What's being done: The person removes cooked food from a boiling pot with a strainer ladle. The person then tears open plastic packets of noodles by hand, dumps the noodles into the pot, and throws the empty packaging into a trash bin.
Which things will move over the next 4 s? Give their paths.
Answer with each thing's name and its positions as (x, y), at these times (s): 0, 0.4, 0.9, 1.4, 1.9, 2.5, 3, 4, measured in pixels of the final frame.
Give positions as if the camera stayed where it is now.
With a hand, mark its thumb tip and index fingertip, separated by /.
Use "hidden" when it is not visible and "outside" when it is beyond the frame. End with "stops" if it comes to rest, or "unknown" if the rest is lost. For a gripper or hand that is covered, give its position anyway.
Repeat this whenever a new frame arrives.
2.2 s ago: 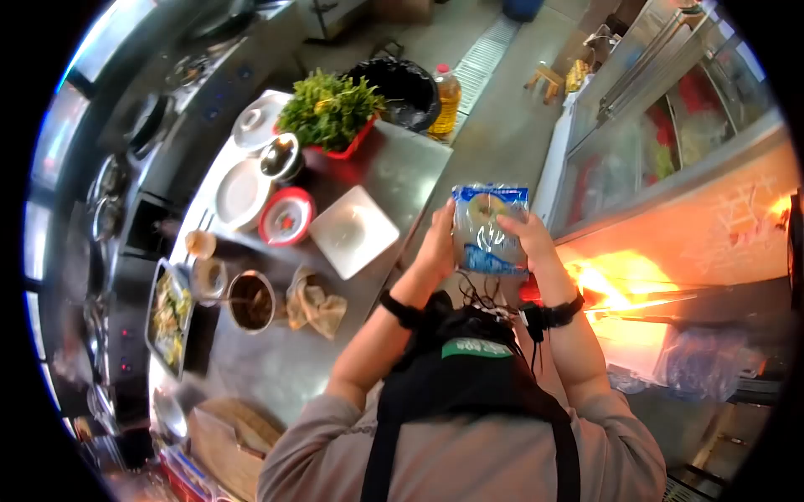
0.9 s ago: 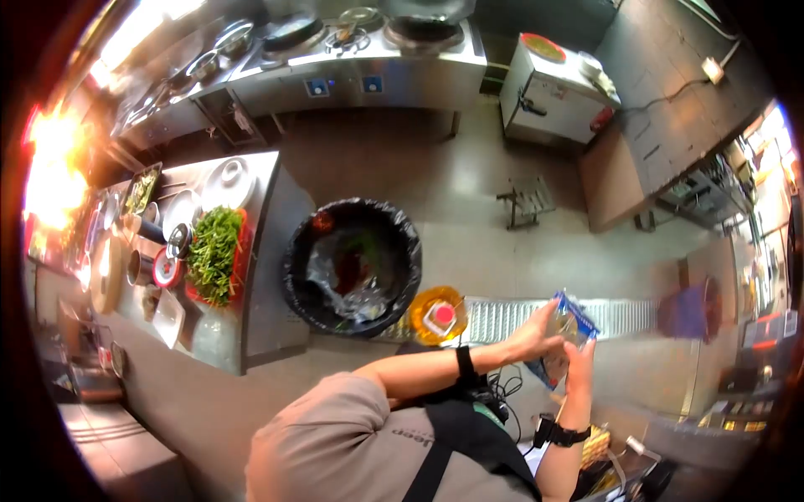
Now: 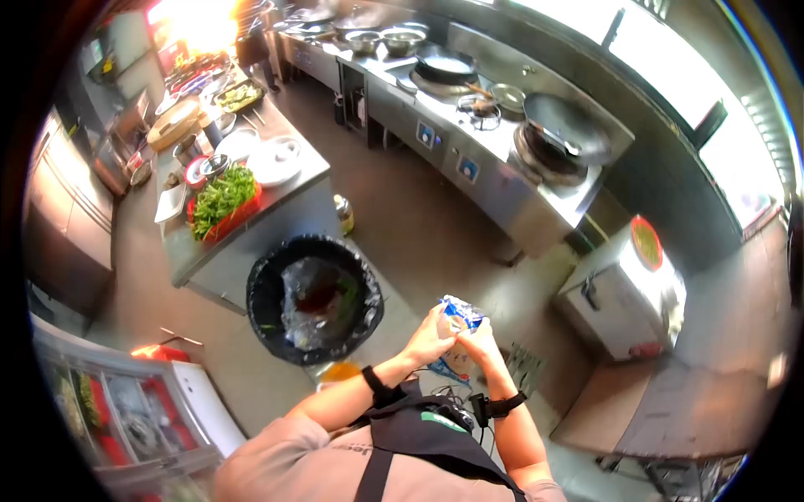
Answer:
blue and clear noodle packet: (457, 336) (460, 215) (430, 125) (358, 81) (301, 96) (275, 112) (268, 122) (269, 119)
strainer ladle with wooden handle: (492, 95) (492, 95) (492, 95) (492, 95) (492, 95) (492, 95) (492, 95) (493, 66)
left hand: (455, 337)/(443, 304) (459, 211)/(441, 187) (425, 122)/(412, 120) (356, 79)/(344, 76) (299, 94)/(295, 100) (277, 114)/(270, 111) (265, 121)/(259, 121) (267, 114)/(262, 117)
right hand: (454, 327)/(476, 320) (453, 204)/(458, 198) (446, 118)/(437, 112) (366, 79)/(366, 79) (369, 53)/(368, 56) (430, 64)/(433, 66) (475, 84)/(476, 92) (480, 55)/(474, 57)

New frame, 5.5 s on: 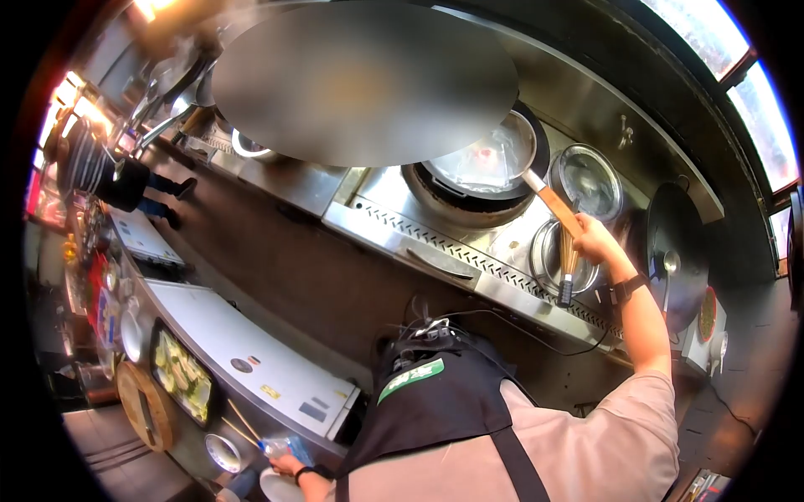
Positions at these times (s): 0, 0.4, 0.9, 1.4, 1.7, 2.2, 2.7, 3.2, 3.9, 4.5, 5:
strainer ladle with wooden handle: (530, 178) (487, 186) (504, 171) (520, 180) (524, 182) (533, 201) (574, 210) (598, 243) (560, 236) (557, 302) (561, 283)
small clear food sachets: (485, 157) (474, 153) (492, 128) (506, 125) (515, 122) (531, 137) (578, 152) (609, 189) (562, 179) (565, 207) (566, 223)
right hand: (577, 243)/(574, 218) (523, 247)/(520, 231) (520, 259)/(522, 231) (533, 264)/(532, 242) (535, 273)/(536, 252) (538, 285)/(542, 262) (566, 293)/(571, 275) (580, 319)/(587, 305) (561, 324)/(565, 318) (548, 376)/(555, 355) (550, 367)/(560, 345)

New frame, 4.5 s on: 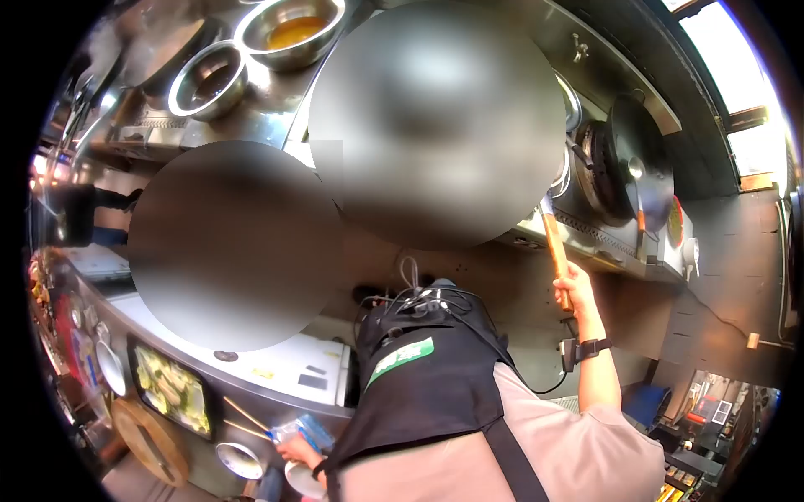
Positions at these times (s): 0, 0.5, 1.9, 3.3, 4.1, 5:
blue and clear noodle packet: (301, 434) (298, 434) (301, 435) (327, 470) (404, 260) (487, 51)
small clear food sachets: (538, 117) (538, 138) stops
left hand: (293, 435)/(280, 448) (286, 442)/(281, 444) (295, 447)/(289, 442) (323, 470)/(323, 466) (407, 253)/(442, 233) (486, 32)/(473, 29)
right hand: (558, 283)/(558, 262) (547, 279)/(551, 255) (449, 238)/(452, 228) (386, 406)/(367, 424) (462, 237)/(439, 231) (508, 54)/(510, 53)

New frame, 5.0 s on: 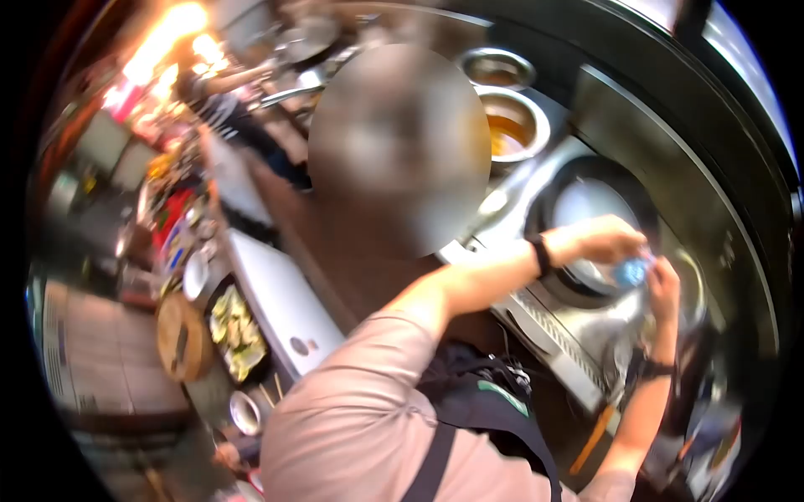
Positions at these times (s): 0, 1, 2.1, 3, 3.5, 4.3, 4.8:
blue and clear noodle packet: (631, 269) (621, 234) (599, 236) (604, 246) (611, 244) (610, 235) (618, 223)
left hand: (635, 257)/(628, 249) (624, 202)/(624, 218) (588, 213)/(587, 212) (599, 231)/(588, 231) (607, 253)/(605, 235) (606, 225)/(603, 220) (605, 219)/(600, 219)
right hand: (648, 272)/(650, 271) (615, 251)/(611, 244) (615, 235)/(613, 239) (623, 244)/(621, 246) (626, 242)/(624, 247) (618, 239)/(621, 242) (631, 222)/(634, 226)

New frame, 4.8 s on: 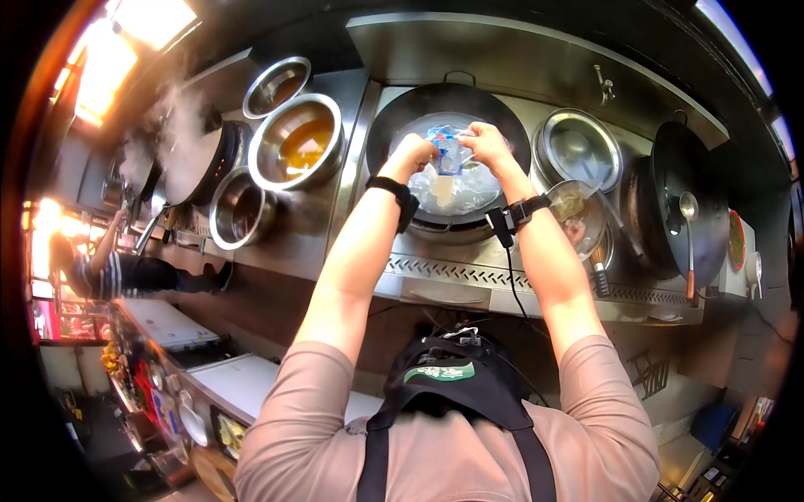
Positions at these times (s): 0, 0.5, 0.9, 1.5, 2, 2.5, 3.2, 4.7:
blue and clear noodle packet: (446, 149) (448, 123) (441, 128) (445, 138) (467, 143) (587, 268) outside hidden
left hand: (434, 154)/(429, 157) (430, 122)/(426, 118) (441, 131)/(430, 124) (431, 136)/(430, 133) (449, 142)/(441, 154) (436, 172)/(430, 167) (458, 144)/(452, 126) (361, 493)/(366, 499)
right hand: (456, 139)/(462, 141) (467, 111)/(472, 116) (455, 121)/(457, 125) (462, 136)/(461, 143) (492, 141)/(496, 148) (608, 296)/(609, 288) outside (353, 443)/(345, 438)

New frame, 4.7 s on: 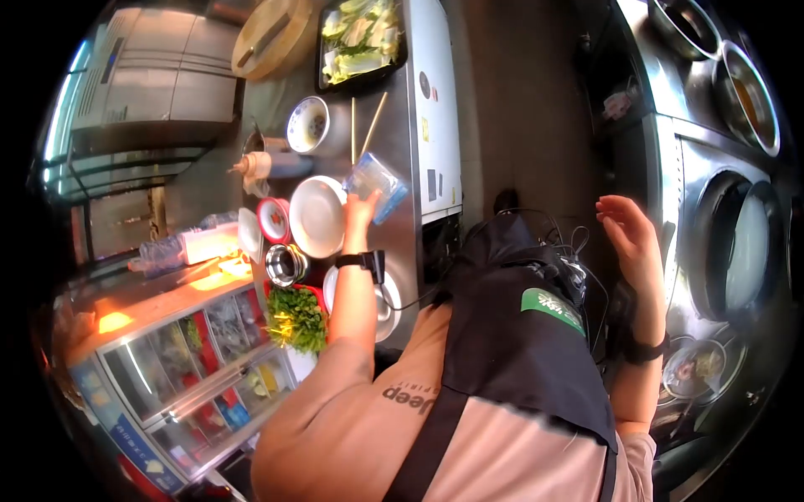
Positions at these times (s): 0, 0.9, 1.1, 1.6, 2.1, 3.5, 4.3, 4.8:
blue and clear noodle packet: (376, 187) (393, 119) (522, 80) (699, 160) (699, 196) hidden hidden (788, 245)
left hand: (376, 194)/(362, 200) (382, 134)/(358, 97) (513, 99)/(479, 37) (667, 168)/(690, 158) (689, 185)/(691, 185) unknown
right hand: (607, 219)/(604, 202) (486, 107)/(478, 75) (528, 69)/(522, 52) (712, 145)/(702, 125) (703, 186)/(699, 174) unknown

